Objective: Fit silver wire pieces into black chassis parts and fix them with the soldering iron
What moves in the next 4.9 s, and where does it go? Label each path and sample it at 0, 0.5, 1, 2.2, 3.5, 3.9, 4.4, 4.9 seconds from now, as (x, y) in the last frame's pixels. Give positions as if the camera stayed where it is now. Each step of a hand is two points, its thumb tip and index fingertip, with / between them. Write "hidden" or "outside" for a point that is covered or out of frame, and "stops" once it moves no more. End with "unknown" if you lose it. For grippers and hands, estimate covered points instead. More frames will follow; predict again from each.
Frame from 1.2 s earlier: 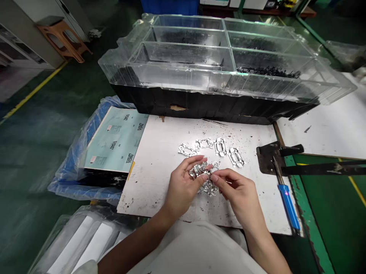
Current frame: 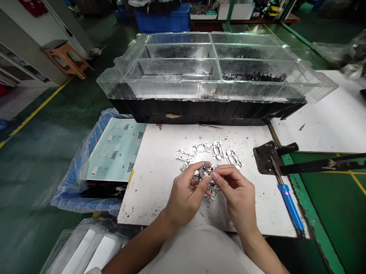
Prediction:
silver metal chassis plate: (204, 173) (202, 178) (193, 172) (201, 191) (231, 183) (229, 187) (219, 191) (219, 193)
thin black plastic strip: (212, 172) (209, 173) (202, 178) (204, 193) (235, 187) (232, 188) (223, 192) (222, 194)
left hand: (211, 177)/(210, 166) (211, 180)/(211, 170) (198, 172)/(201, 166) (205, 202)/(210, 192) (229, 185)/(238, 178) (229, 192)/(239, 185) (221, 199)/(230, 190) (219, 199)/(226, 193)
right hand: (214, 175)/(215, 177) (211, 177)/(213, 181) (205, 183)/(210, 177) (214, 197)/(215, 197) (236, 194)/(245, 194) (236, 195)/(243, 191) (230, 197)/(236, 194) (231, 199)/(238, 193)

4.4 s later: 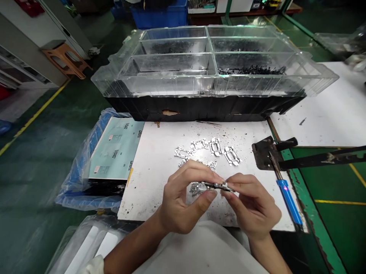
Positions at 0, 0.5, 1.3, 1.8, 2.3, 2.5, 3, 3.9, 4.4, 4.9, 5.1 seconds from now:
silver metal chassis plate: (213, 186) (213, 188) (224, 186) (219, 189) (218, 192) (217, 193) (217, 192) (207, 190) (205, 194) (187, 183) (190, 186)
thin black plastic strip: (216, 187) (215, 189) (225, 189) (220, 190) (219, 193) (219, 194) (219, 194) (210, 191) (207, 195) (190, 184) (193, 187)
left hand: (214, 194)/(221, 185) (211, 194)/(218, 187) (217, 186)/(219, 183) (216, 194)/(226, 187) (215, 199)/(225, 189) (213, 201)/(223, 192) (215, 202)/(221, 193) (207, 198)/(213, 188) (205, 201)/(212, 192) (180, 191)/(182, 183) (183, 192)/(184, 188)
right hand: (225, 192)/(230, 189) (226, 194)/(230, 187) (232, 200)/(237, 193) (228, 195)/(234, 188) (214, 197)/(224, 186) (214, 200)/(222, 189) (213, 202)/(222, 193) (207, 199)/(217, 192) (206, 198)/(215, 194) (203, 190)/(209, 184) (205, 191)/(213, 187)

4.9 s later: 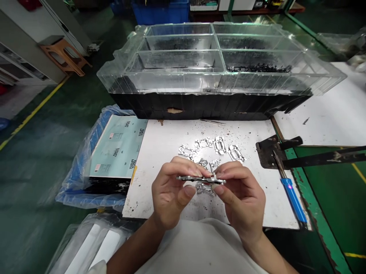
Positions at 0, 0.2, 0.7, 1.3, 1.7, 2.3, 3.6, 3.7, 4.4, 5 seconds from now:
silver metal chassis plate: (201, 179) (203, 182) (213, 183) (220, 184) (226, 186) (214, 186) (223, 135) stops
silver metal chassis plate: (204, 143) (204, 143) (204, 143) (204, 143) (204, 143) (204, 143) (203, 141) (198, 140) (195, 153) (192, 167)
thin black plastic strip: (203, 180) (206, 183) (215, 184) (222, 186) (226, 189) (217, 189) hidden hidden hidden hidden
thin black plastic strip: hidden hidden hidden hidden hidden hidden hidden hidden (230, 74) (252, 68)
left hand: (195, 187)/(197, 179) (198, 187)/(200, 183) (204, 187)/(208, 183) (219, 192)/(225, 185) (217, 193)/(223, 185) (201, 182)/(205, 181) (205, 139)/(202, 136) (200, 139)/(197, 138) unknown
right hand: (214, 187)/(221, 180) (217, 187)/(225, 183) (222, 188)/(234, 186) (235, 186)/(243, 185) (243, 189)/(249, 188) (228, 193)/(235, 192) (238, 128)/(241, 133) (250, 114)/(251, 118) (224, 71)/(227, 69) (244, 56)/(249, 60)

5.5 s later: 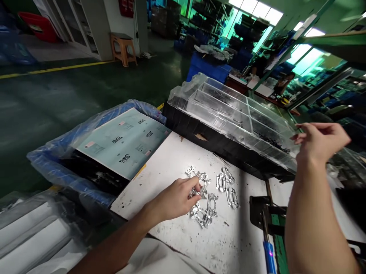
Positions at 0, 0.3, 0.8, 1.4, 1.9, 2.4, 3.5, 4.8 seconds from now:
silver metal chassis plate: (197, 192) (201, 188) (199, 183) (207, 186) (210, 192) (212, 195) (223, 189) (223, 191)
thin black plastic strip: (296, 138) (207, 177) (211, 180) (224, 184) (222, 193) (238, 195) (230, 202) (232, 197)
left hand: (201, 196)/(199, 195) (198, 194)/(200, 201) (202, 175)/(199, 170) (218, 187)/(211, 173) (222, 197)/(222, 192) (225, 195)/(213, 187) (232, 193)/(227, 188) (235, 197)/(233, 187)
right hand: (303, 121)/(305, 125) (207, 181)/(209, 183) (208, 186)/(208, 188) (221, 190)/(220, 194) (227, 194)/(223, 195) (238, 196)/(237, 199) (232, 203)/(232, 214) (231, 204)/(232, 211)

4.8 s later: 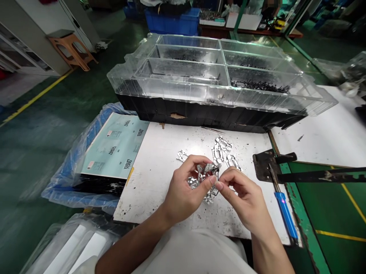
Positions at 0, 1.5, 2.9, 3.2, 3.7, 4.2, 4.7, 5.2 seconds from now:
silver metal chassis plate: (205, 173) (192, 172) (208, 196) (208, 196) (209, 197) (216, 197) (218, 198) (214, 188)
thin black plastic strip: (217, 174) (201, 176) (210, 198) (210, 198) (211, 200) (218, 199) (219, 200) (216, 189)
left hand: (216, 177)/(213, 166) (196, 167)/(189, 162) (216, 206)/(212, 196) (217, 206)/(218, 197) (210, 200)/(213, 195) (216, 205)/(219, 199) (216, 202)/(217, 196) (205, 186)/(209, 181)
right hand: (217, 183)/(220, 190) (211, 186)/(210, 182) (214, 204)/(220, 205) (214, 203)/(221, 206) (215, 205)/(222, 210) (222, 202)/(231, 204) (223, 203)/(232, 206) (224, 198)/(231, 196)

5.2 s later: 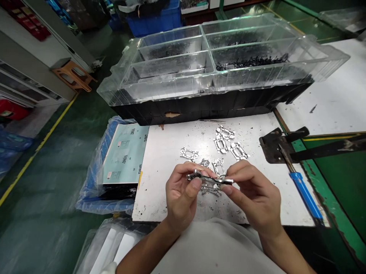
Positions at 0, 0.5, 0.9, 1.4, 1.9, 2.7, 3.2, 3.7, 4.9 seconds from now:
silver metal chassis plate: (210, 179) (208, 180) (207, 182) (212, 182) (209, 176) (187, 138) (183, 138) stops
silver metal chassis plate: (189, 154) (189, 154) (189, 154) (189, 154) (189, 154) (189, 154) (185, 155) (181, 155) (183, 165)
thin black plastic strip: hidden hidden hidden hidden hidden hidden hidden (245, 37) (208, 155)
left hand: (200, 179)/(202, 174) (197, 181)/(199, 177) (198, 189)/(199, 183) (200, 189)/(199, 183) (195, 181)/(197, 177) (177, 137)/(177, 136) unknown
right hand: (224, 187)/(230, 185) (222, 187)/(226, 184) (221, 187)/(225, 183) (223, 186)/(231, 182) (222, 181)/(226, 180) (191, 130)/(198, 140) (203, 79)/(205, 91) (242, 28)/(244, 38) (201, 159)/(199, 166)

